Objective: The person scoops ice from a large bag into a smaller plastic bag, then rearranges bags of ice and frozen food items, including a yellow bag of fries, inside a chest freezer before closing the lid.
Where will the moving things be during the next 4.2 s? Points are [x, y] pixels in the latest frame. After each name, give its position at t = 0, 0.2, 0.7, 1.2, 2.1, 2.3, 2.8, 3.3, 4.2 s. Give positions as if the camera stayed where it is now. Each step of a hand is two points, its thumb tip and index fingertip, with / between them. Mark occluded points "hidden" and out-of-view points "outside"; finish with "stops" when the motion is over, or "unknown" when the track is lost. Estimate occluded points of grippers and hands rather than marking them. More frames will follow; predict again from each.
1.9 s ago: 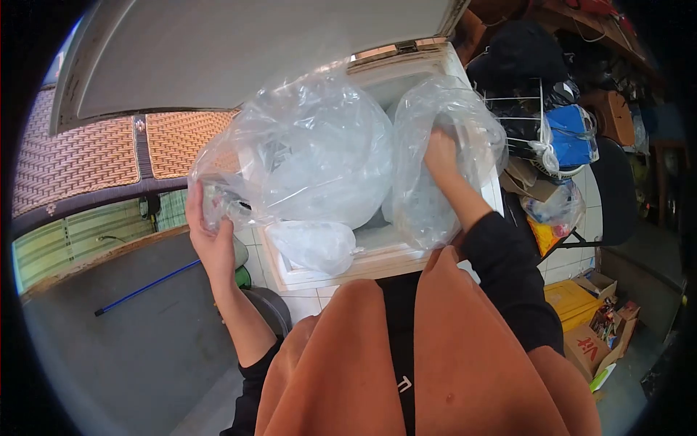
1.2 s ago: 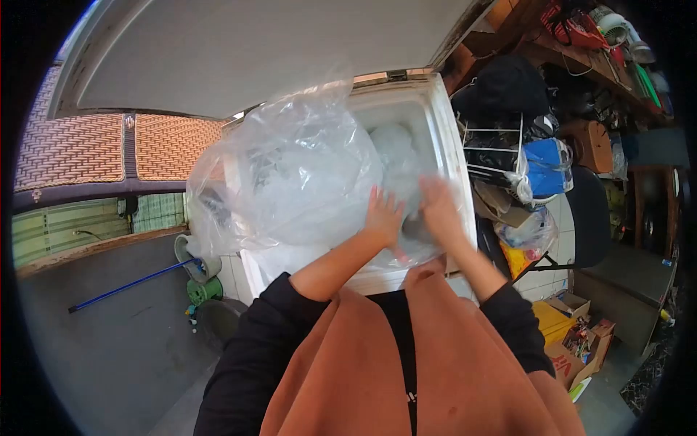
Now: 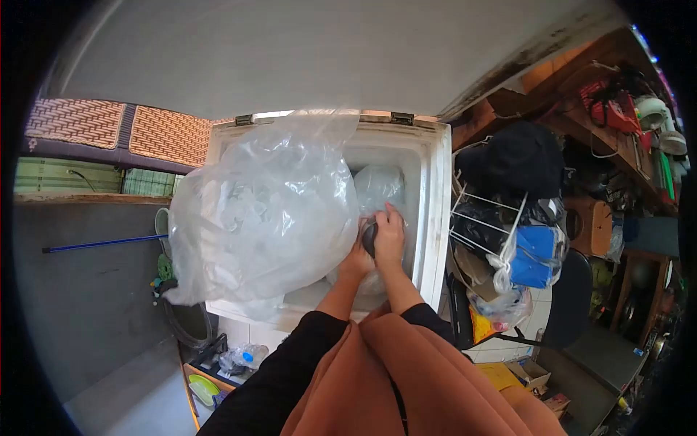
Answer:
long clear bag of ice: [378, 213] [378, 212] [382, 244] [384, 230] stops
small metal bowl: [370, 238] [371, 232] [396, 240] hidden hidden hidden hidden hidden hidden
left hand: [381, 246]/[364, 215] [381, 244]/[364, 219] [358, 315]/[365, 288] [250, 289]/[245, 276] [252, 214]/[246, 181] [284, 212]/[280, 179] [295, 211]/[284, 184] [282, 240]/[268, 175] [234, 270]/[237, 267]
right hand: [378, 221]/[378, 216] [380, 217]/[379, 212] [415, 239]/[419, 222] [283, 254]/[296, 251] [293, 215]/[299, 198] [289, 214]/[294, 211] [278, 172]/[276, 154] [286, 232]/[307, 187] [270, 324]/[289, 330]

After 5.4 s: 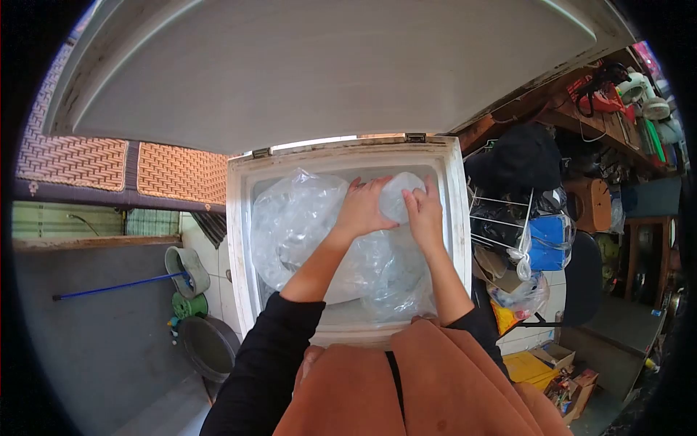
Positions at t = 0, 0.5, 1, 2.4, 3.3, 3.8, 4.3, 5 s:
small knotted bag of ice: [400, 197] [410, 213] [405, 217] [405, 215] [405, 222] [424, 266] [465, 384] [474, 409]
left hand: [396, 224]/[391, 177] [395, 211]/[384, 180] [406, 231]/[401, 179] [410, 307]/[402, 288] [386, 293]/[381, 275] [377, 287]/[386, 274] [443, 379]/[469, 366] [484, 405]/[486, 393]
right hand: [411, 188]/[417, 194] [436, 224]/[436, 226] [406, 255]/[425, 233] [408, 254]/[412, 250] [409, 260]/[411, 271] [454, 296]/[440, 311] [501, 429]/[513, 420] outside

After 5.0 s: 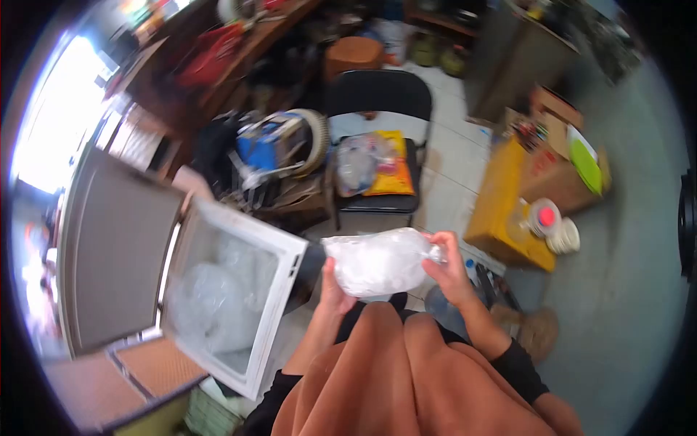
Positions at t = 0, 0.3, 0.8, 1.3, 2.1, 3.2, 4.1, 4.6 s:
small knotted bag of ice: [379, 262] [315, 278] [223, 291] [198, 324] stops
clear bag of assorted frozen food packets: [358, 163] [358, 163] hidden hidden [361, 155] [359, 141] [236, 300] [241, 304]
left hand: [326, 256]/[357, 244] [270, 279]/[283, 271] [194, 306]/[210, 297] [184, 314]/[170, 321] [350, 171]/[349, 162] [328, 162]/[329, 156] [201, 337]/[198, 332] [228, 316]/[231, 311]
right hand: [419, 265]/[427, 232] [342, 272]/[340, 254] [215, 286]/[210, 255] [207, 332]/[202, 309] [380, 148]/[384, 137] [353, 71]/[357, 76] [214, 338]/[213, 326] [213, 320]/[214, 312]

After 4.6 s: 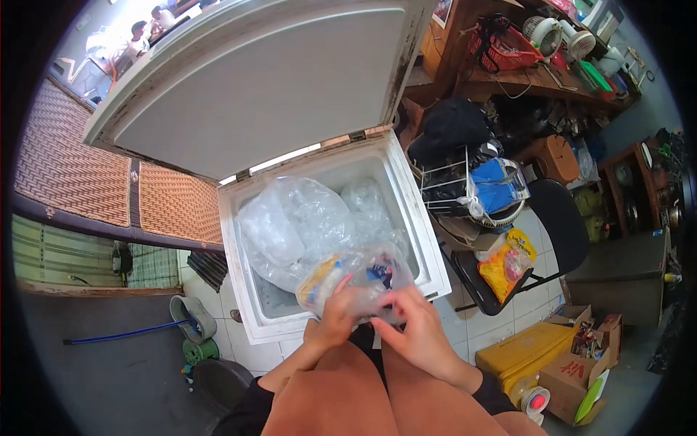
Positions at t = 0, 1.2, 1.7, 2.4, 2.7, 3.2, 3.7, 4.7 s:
clear bag of assorted frozen food packets: [354, 281] [360, 282] [360, 278] [356, 280] [362, 280] [377, 269] [378, 245] [302, 248]
small clear bag of pale frozen food: [487, 251] [487, 251] [487, 251] [487, 251] [487, 251] [487, 251] [487, 251] [502, 233]
left hand: [365, 309]/[368, 303] [377, 300]/[387, 305] [374, 320]/[373, 318] [363, 325]/[357, 325] [347, 320]/[337, 321] [371, 277]/[378, 277] [372, 279]/[356, 275] [241, 236]/[240, 238]
right hand: [378, 324]/[385, 316] [397, 302]/[396, 293] [370, 312]/[365, 293] [403, 277]/[405, 275] [410, 267]/[414, 266] [420, 278]/[431, 263] [391, 269]/[378, 257] [499, 234]/[501, 231]

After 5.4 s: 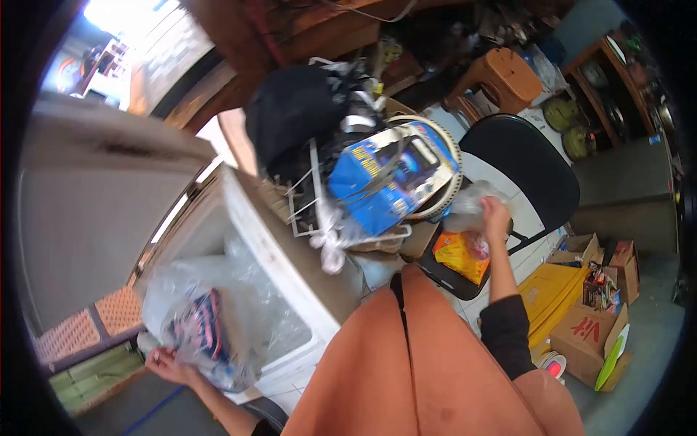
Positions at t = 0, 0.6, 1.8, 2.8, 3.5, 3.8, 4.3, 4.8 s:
clear bag of assorted frozen food packets: [205, 332] [173, 374] [172, 385] [243, 352] [250, 331] [246, 342] [248, 338] [241, 339]
small clear bag of pale frozen food: [470, 207] [235, 374] [237, 254] stops
left hand: [154, 350]/[155, 349] [149, 399]/[153, 396] [152, 392]/[156, 390] [262, 391]/[244, 374] [275, 344]/[255, 322] [251, 352]/[234, 327] [242, 347]/[223, 327] [251, 358]/[232, 338]
right hand: [483, 199]/[484, 199] [237, 343]/[247, 333] [241, 306]/[236, 279] [286, 374]/[287, 346] [288, 342]/[257, 310] [284, 342]/[250, 311] [234, 342]/[220, 322] [258, 362]/[245, 326]

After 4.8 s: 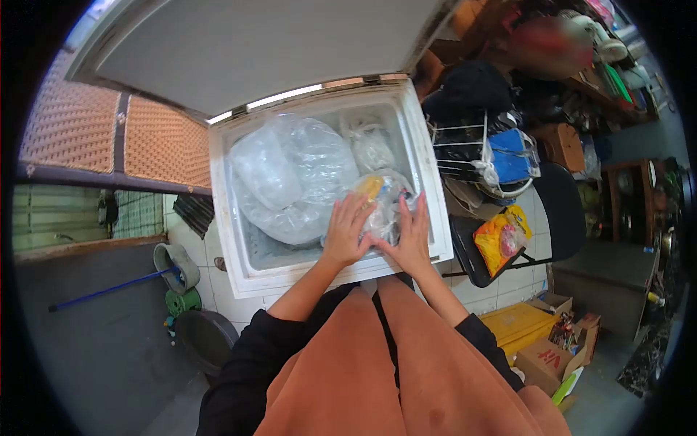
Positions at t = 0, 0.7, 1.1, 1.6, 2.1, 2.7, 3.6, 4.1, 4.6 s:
yellow bag of shoestring fries: [502, 239] [502, 239] [513, 235] [510, 234] [519, 244] [461, 156] [359, 160] [367, 163] [367, 163]
small clear bag of pink frozen food: [513, 238] [513, 238] [509, 232] [512, 238] [505, 274] [521, 254] [424, 149] [426, 165] [424, 159]
left hand: [369, 234]/[371, 205] [449, 253]/[453, 244] [505, 228]/[505, 222] [522, 213]/[516, 216] [515, 238]/[514, 243] [397, 90]/[423, 92] [354, 164]/[333, 154] [377, 119]/[344, 90] [382, 130]/[366, 118]
right hand: [375, 241]/[404, 195] [491, 240]/[496, 234] [505, 236]/[520, 232] [510, 241]/[521, 238] [503, 281]/[511, 281] [514, 274]/[533, 268] [443, 142]/[423, 141] [442, 163]/[438, 158] [435, 155]/[438, 151]

